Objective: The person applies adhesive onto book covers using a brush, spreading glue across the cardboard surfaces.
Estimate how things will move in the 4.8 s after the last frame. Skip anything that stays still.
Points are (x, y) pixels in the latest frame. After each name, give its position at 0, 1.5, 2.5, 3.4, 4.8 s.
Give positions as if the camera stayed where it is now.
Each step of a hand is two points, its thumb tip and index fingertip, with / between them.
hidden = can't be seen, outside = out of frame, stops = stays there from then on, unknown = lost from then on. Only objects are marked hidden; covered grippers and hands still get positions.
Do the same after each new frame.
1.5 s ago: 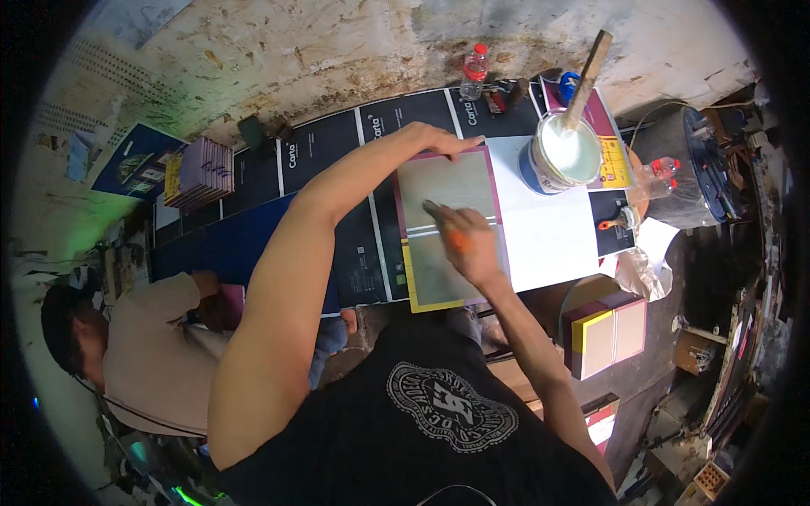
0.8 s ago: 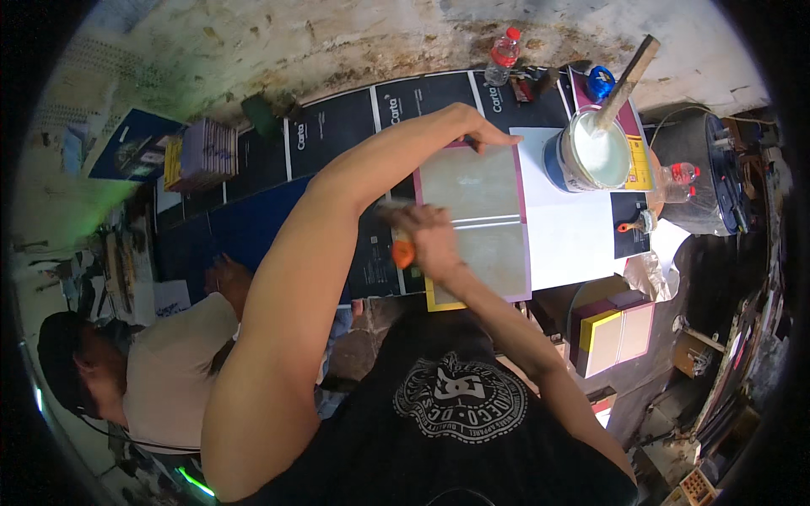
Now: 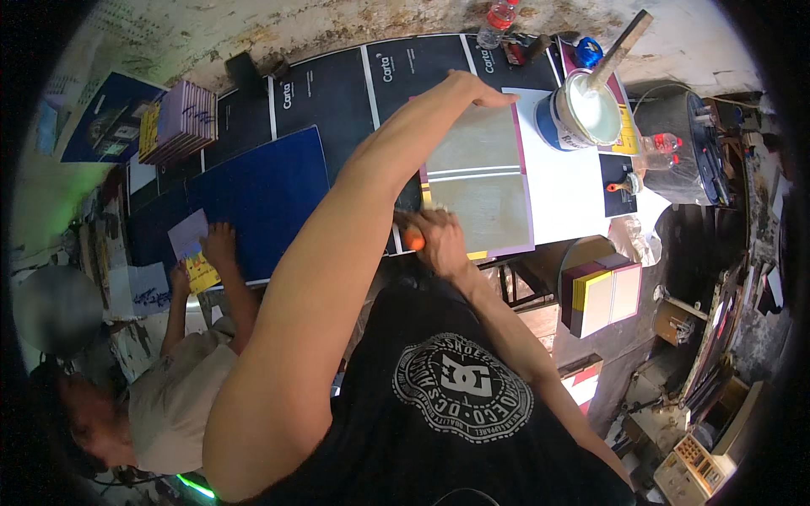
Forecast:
wide paintbrush with orange-tipped handle: (409, 223) (442, 252) (461, 288) (494, 250) (540, 248)
right hand: (429, 227)/(414, 207) (451, 254)/(438, 232) (461, 295)/(448, 272) (488, 244)/(474, 224) (540, 252)/(531, 245)

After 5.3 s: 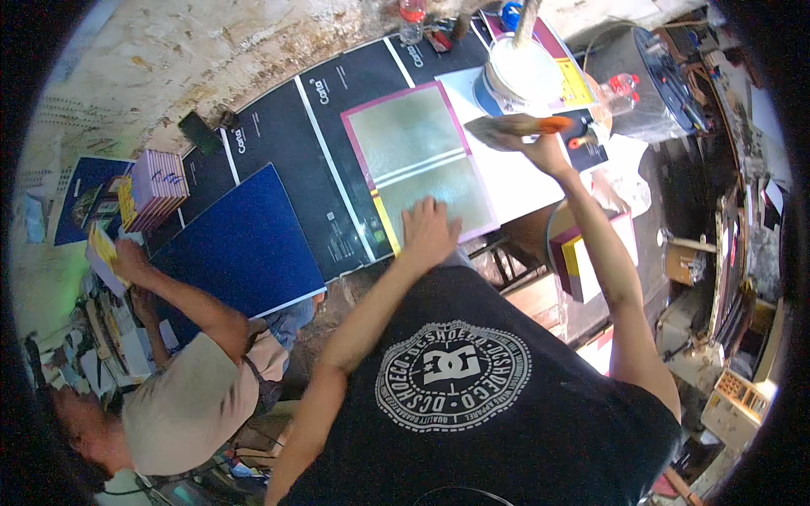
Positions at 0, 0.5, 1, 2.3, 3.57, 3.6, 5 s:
wide paintbrush with orange-tipped handle: (516, 128) (416, 47) (350, 72) (350, 91) (611, 272) (612, 271) (551, 43)
book cover with pink and yellow border: (421, 167) (421, 167) (421, 167) (421, 167) (348, 194) (339, 197) (199, 294)
left hand: (453, 222)/(436, 208) (458, 227)/(440, 220) (460, 227)/(439, 221) (431, 236)/(392, 216) (305, 200)/(296, 198) (297, 204)/(287, 203) (389, 335)/(390, 340)
right hand: (500, 145)/(498, 128) (417, 64)/(416, 57) (351, 92)/(354, 80) (359, 116)/(371, 106) (613, 262)/(617, 265) (613, 262)/(617, 266) (545, 33)/(551, 43)

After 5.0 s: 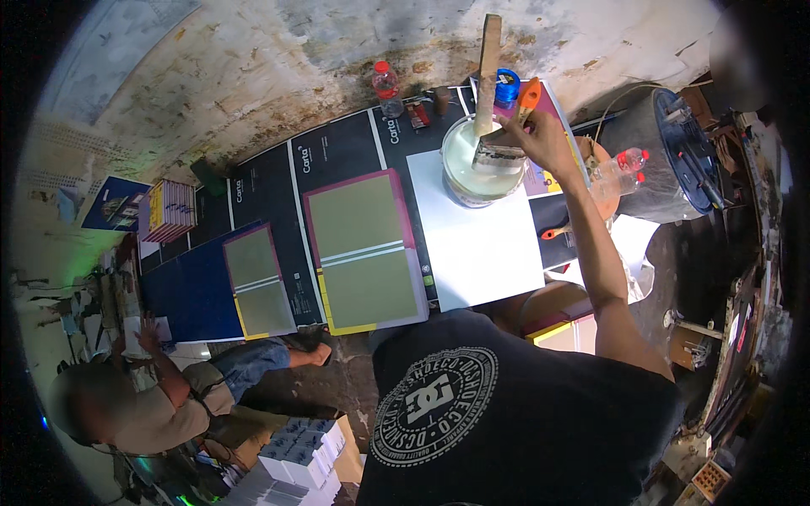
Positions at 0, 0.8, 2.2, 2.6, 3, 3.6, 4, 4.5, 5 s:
wide paintbrush with orange-tipped handle: (511, 132) (508, 162) (413, 231) (377, 278) (512, 286) (536, 286) (382, 213) (401, 216) (415, 246)
left hand: (338, 381)/(341, 385) (343, 377)/(341, 380) (367, 314)/(335, 299) (360, 323)/(339, 294) (363, 321)/(341, 292) (348, 302)/(348, 297) (362, 326)/(338, 289) (363, 325)/(338, 291) (356, 327)/(337, 289)
right hand: (501, 121)/(516, 130) (504, 160)/(518, 161) (403, 235)/(407, 227) (376, 271)/(382, 267) (516, 290)/(518, 280) (552, 289)/(562, 271) (371, 213)/(385, 208) (381, 215)/(395, 218) (398, 246)/(412, 249)

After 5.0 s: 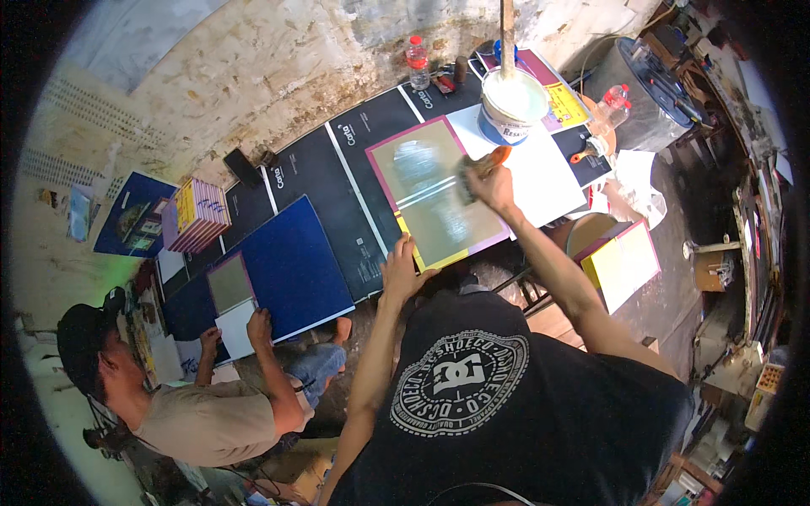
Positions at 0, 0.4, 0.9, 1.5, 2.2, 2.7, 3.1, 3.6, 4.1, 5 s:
wide paintbrush with orange-tipped handle: (481, 170) (512, 202) (508, 218) (478, 175) (425, 88) (433, 100) (439, 137) (413, 162) (453, 180) (520, 189)
right hand: (467, 172)/(477, 176) (499, 203)/(508, 209) (499, 212)/(507, 219) (469, 180)/(476, 171) (421, 101)/(429, 95) (427, 108)/(434, 107) (441, 137)/(443, 131) (416, 165)/(429, 165) (456, 172)/(463, 178) (507, 186)/(511, 191)

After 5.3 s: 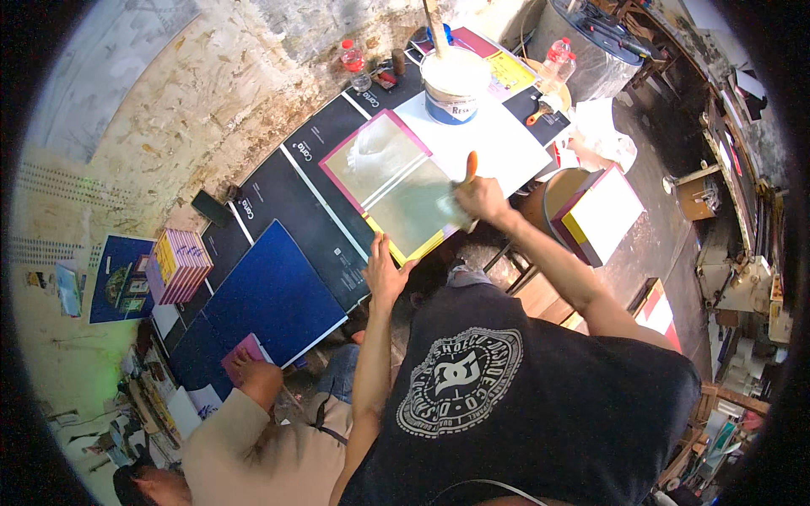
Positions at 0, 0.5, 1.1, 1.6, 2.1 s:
wide paintbrush with orange-tipped handle: (466, 192) (486, 157) (424, 138) (367, 126) (304, 140)
left hand: (415, 261)/(385, 236) (414, 261)/(383, 236) (416, 262)/(383, 237) (470, 197)/(444, 204) (473, 199)/(445, 208)
right hand: (454, 187)/(465, 191) (472, 159)/(483, 165) (418, 143)/(426, 136) (363, 127)/(368, 118) (314, 148)/(317, 139)

